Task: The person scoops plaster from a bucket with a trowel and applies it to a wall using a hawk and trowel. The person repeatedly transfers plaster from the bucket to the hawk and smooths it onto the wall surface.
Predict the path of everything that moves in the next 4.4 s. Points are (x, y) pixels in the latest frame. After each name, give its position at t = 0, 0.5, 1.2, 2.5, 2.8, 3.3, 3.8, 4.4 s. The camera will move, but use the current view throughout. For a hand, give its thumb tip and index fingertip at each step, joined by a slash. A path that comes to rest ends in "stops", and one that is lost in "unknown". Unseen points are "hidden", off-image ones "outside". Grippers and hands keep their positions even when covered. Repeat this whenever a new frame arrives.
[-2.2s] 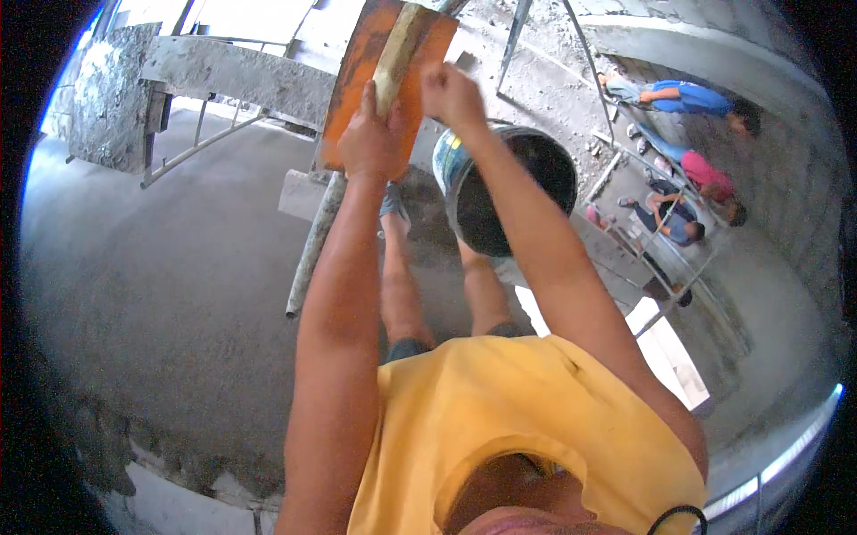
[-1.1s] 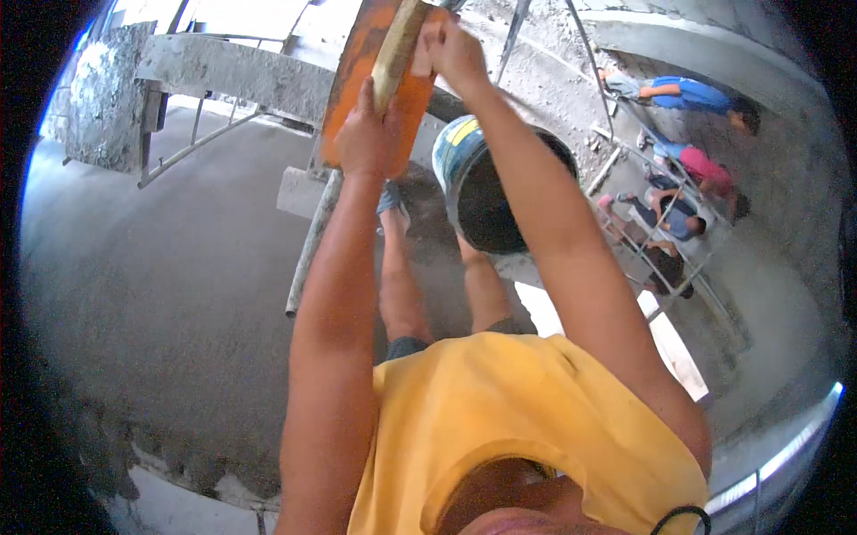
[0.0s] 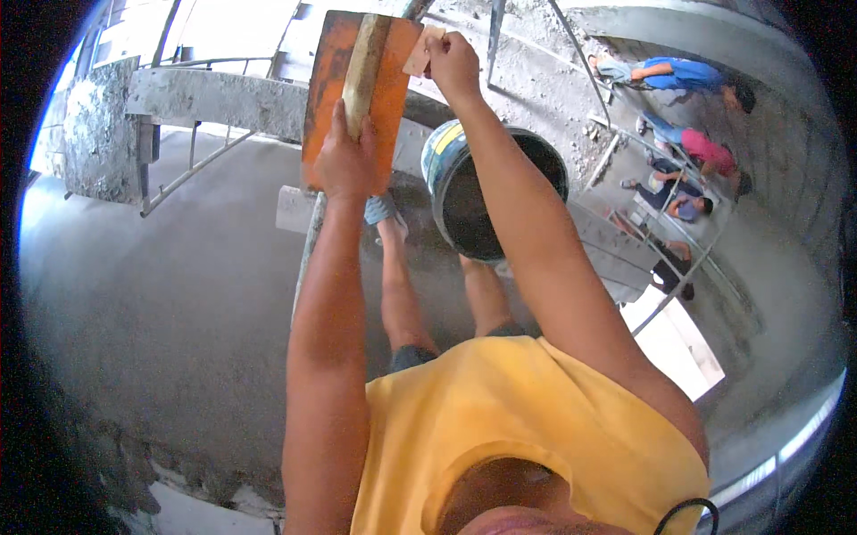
small flat tan scraper: (422, 52) (405, 47) (406, 42) (400, 36) (411, 36) (428, 38) (444, 39) (480, 179)
left hand: (368, 123)/(340, 104) (366, 127)/(337, 109) (367, 124)/(336, 106) (372, 120)/(340, 103) (369, 119)/(338, 102) (376, 121)/(343, 107) (375, 116)/(349, 103) (351, 122)/(318, 108)
right hand: (430, 36)/(435, 46) (417, 34)/(428, 44) (416, 25)/(429, 30) (404, 21)/(410, 23) (368, 62)/(373, 55) (368, 59)/(363, 53) (457, 35)/(463, 43) (475, 159)/(472, 158)

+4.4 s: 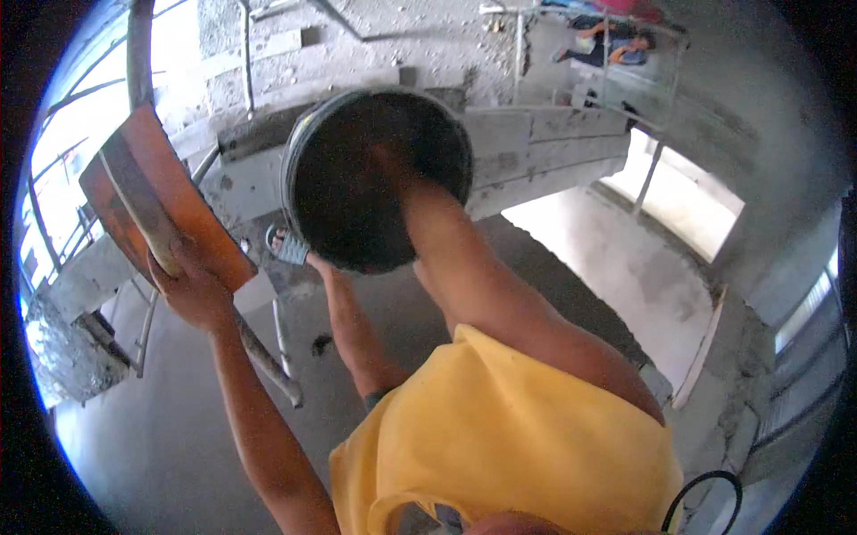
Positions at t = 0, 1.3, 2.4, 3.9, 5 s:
orange plastering float with wooden handle: (161, 214) (125, 283) (180, 214) (183, 201) (174, 212)
small flat tan scraper: (378, 152) (206, 112) (154, 124) (129, 228) (165, 73)
left hand: (179, 235)/(154, 240) (143, 279)/(119, 260) (197, 227)/(172, 208) (198, 222)/(180, 210) (194, 236)/(168, 217)
right hand: (358, 138)/(357, 136) (190, 106)/(206, 90) (145, 149)/(165, 104) (127, 246)/(132, 208) (167, 62)/(162, 57)

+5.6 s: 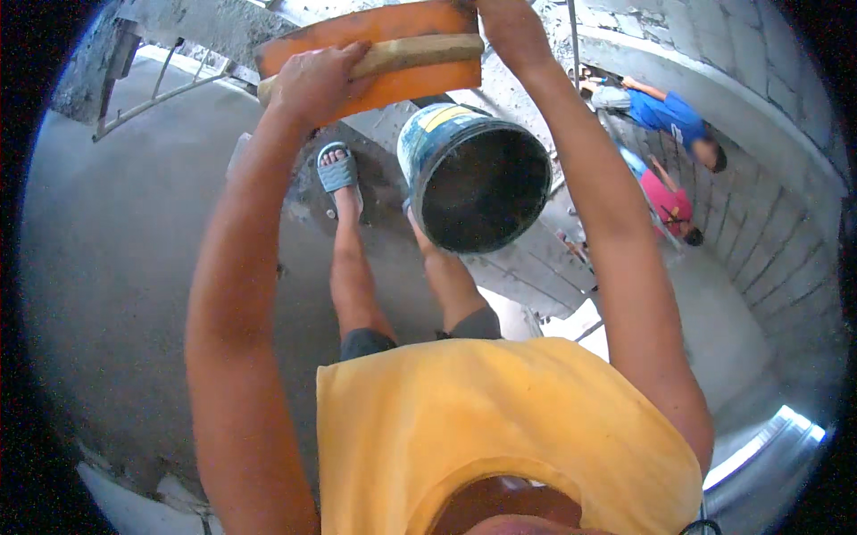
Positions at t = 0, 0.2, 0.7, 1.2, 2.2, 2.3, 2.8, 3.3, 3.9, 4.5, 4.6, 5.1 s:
small flat tan scraper: hidden hidden hidden hidden (461, 11) (454, 13) (427, 23) (401, 35) (417, 20) (434, 4) (406, 29) (443, 15)
left hand: (364, 80)/(362, 47) (368, 78)/(367, 45) (364, 79)/(363, 47) (366, 76)/(365, 48) (366, 69)/(363, 39) (371, 73)/(368, 41) (366, 73)/(366, 41) (366, 72)/(362, 23) (363, 71)/(356, 6) stops
right hand: (485, 4)/outside (480, 12)/(474, 3) (474, 15)/(465, 8) (483, 19)/(475, 14) (487, 7)/(481, 2) (494, 6)/(489, 1) (475, 11)/(476, 7) (418, 37)/(412, 32) (462, 19)/(449, 10) (429, 30)/(412, 20) (431, 27)/(414, 18) outside

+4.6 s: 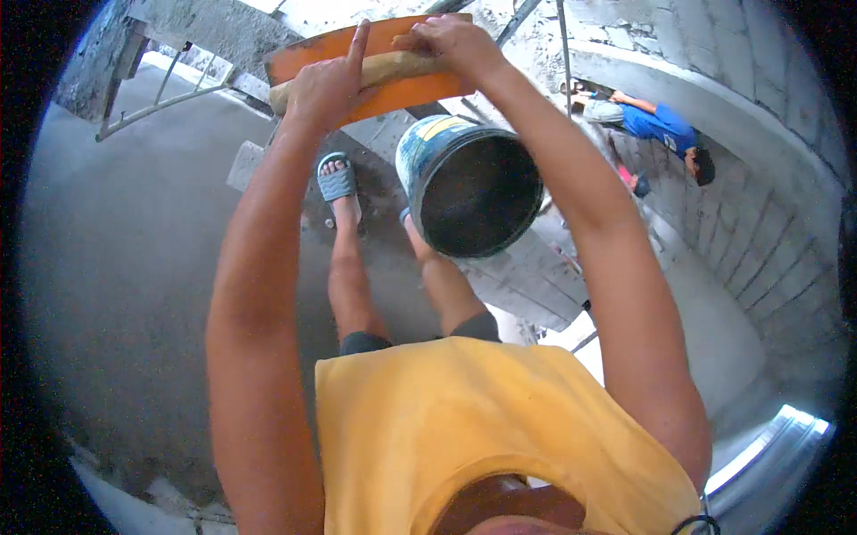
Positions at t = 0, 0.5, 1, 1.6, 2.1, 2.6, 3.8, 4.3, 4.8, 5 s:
orange plastering float with wooden handle: (372, 70) (377, 65) (375, 68) (374, 70) (377, 68) (385, 65) (391, 62) (431, 86) (437, 124) (405, 134)
small flat tan scraper: (408, 43) (443, 30) (476, 20) hidden hidden hidden (457, 181) (403, 128) (464, 187) (455, 197)
left hand: (369, 85)/(363, 25) (373, 79)/(366, 20) (369, 85)/(367, 29) (369, 87)/(374, 27) (359, 79)/(366, 24) (378, 83)/(386, 21) (367, 79)/(363, 46) (407, 100)/(415, 74) (453, 128)/(435, 96) (428, 134)/(401, 100)
right hand: (432, 41)/(416, 33) (499, 7)/outside (501, 29)/(474, 17) (484, 12)/(488, 8) (486, 11)/(488, 11) (487, 14)/(488, 10) (452, 165)/(446, 162) (431, 123)/(420, 110) (483, 180)/(475, 165) (469, 189)/(465, 182)

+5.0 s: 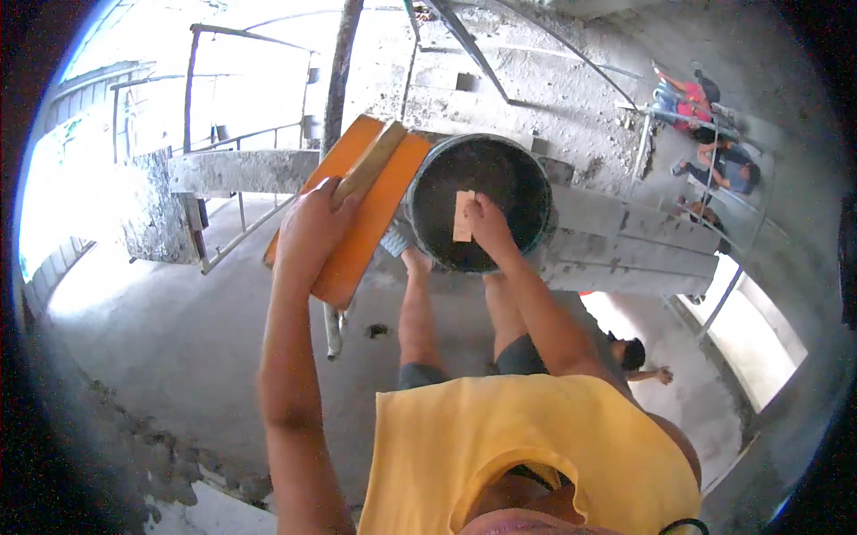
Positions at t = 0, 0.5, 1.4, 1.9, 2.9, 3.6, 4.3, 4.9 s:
orange plastering float with wooden handle: (347, 205) (346, 209) (337, 167) (340, 146) (332, 149) (334, 148) (334, 150) (334, 155)
small flat tan scraper: (463, 215) (478, 196) (482, 195) (471, 189) (373, 99) (373, 163) (385, 100) (372, 135)
left hand: (356, 197)/(337, 181) (324, 225)/(318, 217) (333, 189)/(316, 166) (341, 130)/(319, 124) (341, 123)/(320, 124) stops
right hand: (468, 203)/(469, 196) (480, 195)/(485, 188) (487, 191)/(494, 183) (473, 187)/(470, 182) (372, 98)/(384, 94) (372, 156)/(387, 156) (383, 102)/(392, 100) (391, 142)/(357, 137)

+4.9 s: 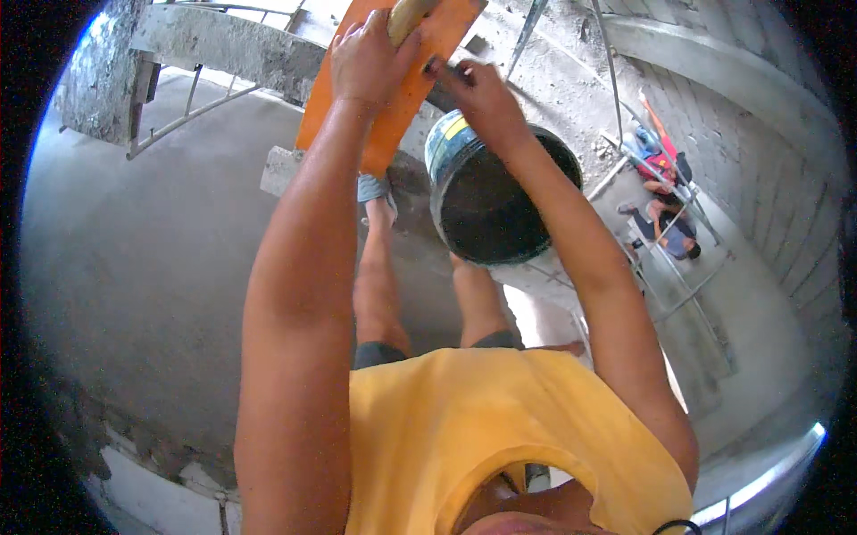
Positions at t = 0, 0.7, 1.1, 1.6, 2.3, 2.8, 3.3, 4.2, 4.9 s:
small flat tan scraper: (443, 71) (457, 70) (434, 106) (430, 109) (439, 89) (472, 22) (485, 47) outside (486, 9)
right hand: (457, 89)/(429, 64) (470, 85)/(445, 64) (447, 114)/(425, 93) (441, 128)/(424, 106) (453, 102)/(437, 74) (473, 41)/(471, 16) (483, 64)/(479, 38) (497, 16)/outside (506, 33)/(475, 6)

